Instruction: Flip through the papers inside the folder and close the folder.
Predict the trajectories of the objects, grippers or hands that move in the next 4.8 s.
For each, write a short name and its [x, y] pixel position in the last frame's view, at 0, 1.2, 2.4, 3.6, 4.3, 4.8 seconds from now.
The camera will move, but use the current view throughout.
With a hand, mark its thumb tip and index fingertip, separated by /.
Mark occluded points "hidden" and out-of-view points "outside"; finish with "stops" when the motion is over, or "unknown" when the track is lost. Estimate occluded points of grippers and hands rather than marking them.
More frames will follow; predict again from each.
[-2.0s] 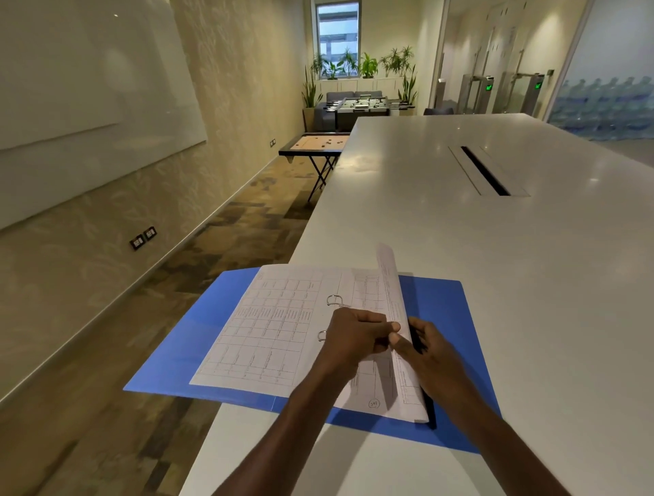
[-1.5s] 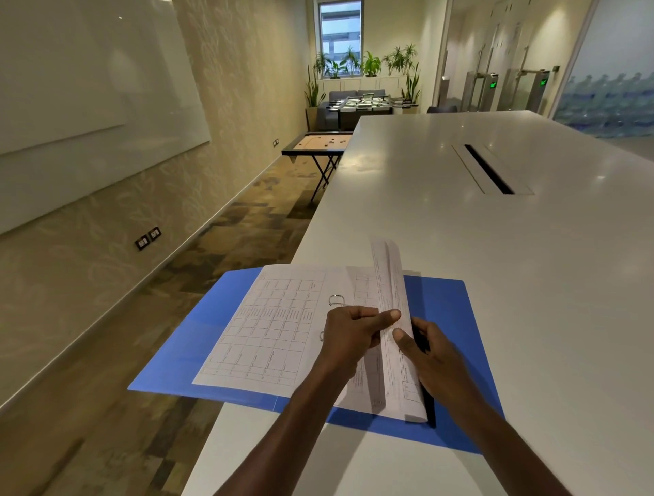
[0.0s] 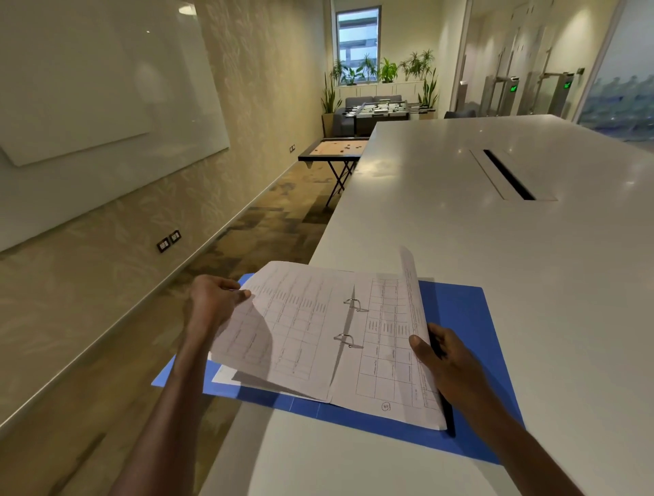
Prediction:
stack of white printed papers: [337, 335] [341, 340] [352, 334] [340, 336] stops
left hand: [250, 293]/[241, 289] [413, 334]/[410, 333] [356, 289]/[350, 290] [271, 292]/[254, 290] [403, 330]/[409, 340] [421, 330]/[421, 333]

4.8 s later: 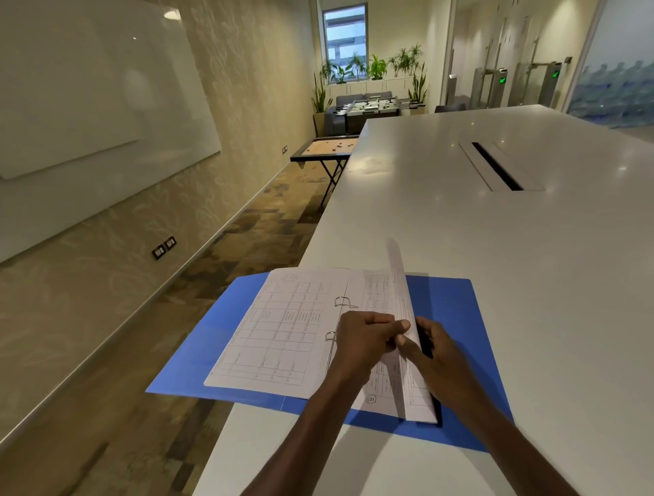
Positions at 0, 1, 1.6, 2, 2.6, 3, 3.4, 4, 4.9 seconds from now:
stack of white printed papers: [329, 335] [341, 335] [328, 324] [325, 331] [331, 335] [328, 337] [327, 337] [329, 334] [280, 327]
left hand: [407, 324]/[407, 327] [347, 293]/[340, 294] [260, 276]/[257, 273] [242, 290]/[234, 288] [256, 298]/[242, 303] [357, 292]/[357, 299] [408, 322]/[404, 336] [407, 310]/[398, 317] [243, 293]/[237, 295]
right hand: [398, 337]/[407, 323] [400, 336]/[406, 324] [399, 335]/[407, 324] [401, 335]/[407, 324] [400, 336]/[407, 325] [400, 336]/[407, 326] [399, 338]/[409, 324] [418, 323]/[411, 328] [413, 327]/[413, 321]

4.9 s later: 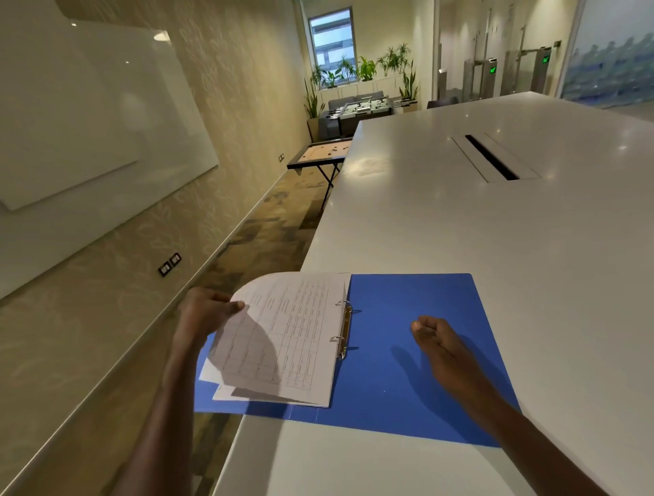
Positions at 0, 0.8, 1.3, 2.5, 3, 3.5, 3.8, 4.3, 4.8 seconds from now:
blue ring binder folder: [345, 350] [345, 350] [345, 350] [345, 350] [345, 350] [345, 350] [345, 350] [342, 355] [319, 352]
stack of white printed papers: [284, 335] [298, 337] [297, 330] [390, 344] [410, 346] stops
left hand: [244, 305]/[239, 307] [307, 332]/[270, 334] [284, 300]/[269, 327] [413, 313]/[409, 324] [424, 332]/[410, 329] [407, 322]/[398, 317] [287, 299]/[277, 296] [197, 343]/[160, 366] [166, 283]/[112, 298]
right hand: [415, 326]/[415, 320] [412, 327]/[415, 330] [412, 328]/[415, 318] [439, 304]/[429, 312] [446, 320]/[473, 305] [428, 340]/[451, 320] stops

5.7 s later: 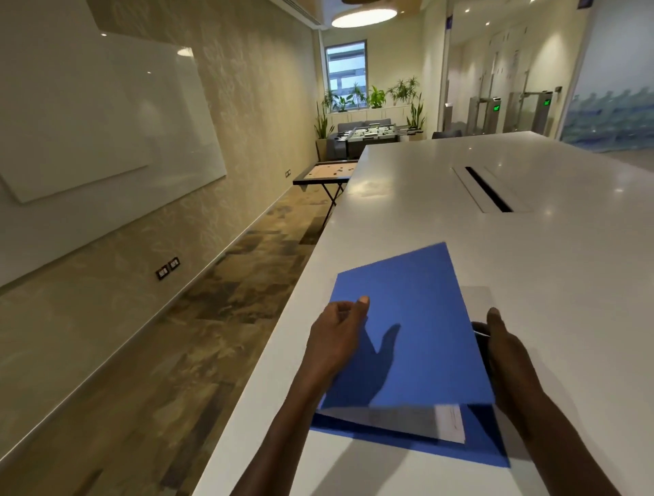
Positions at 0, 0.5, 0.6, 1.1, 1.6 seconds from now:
blue ring binder folder: [404, 343] [398, 359] stops
left hand: [364, 295]/[361, 318] [392, 356]/[377, 326] [392, 358]/[376, 326] [392, 359]/[376, 330] [399, 354]/[379, 323]
right hand: [489, 313]/[466, 326] [436, 347]/[450, 342] [432, 352]/[451, 333] [429, 354]/[448, 330] [435, 351]/[452, 328]

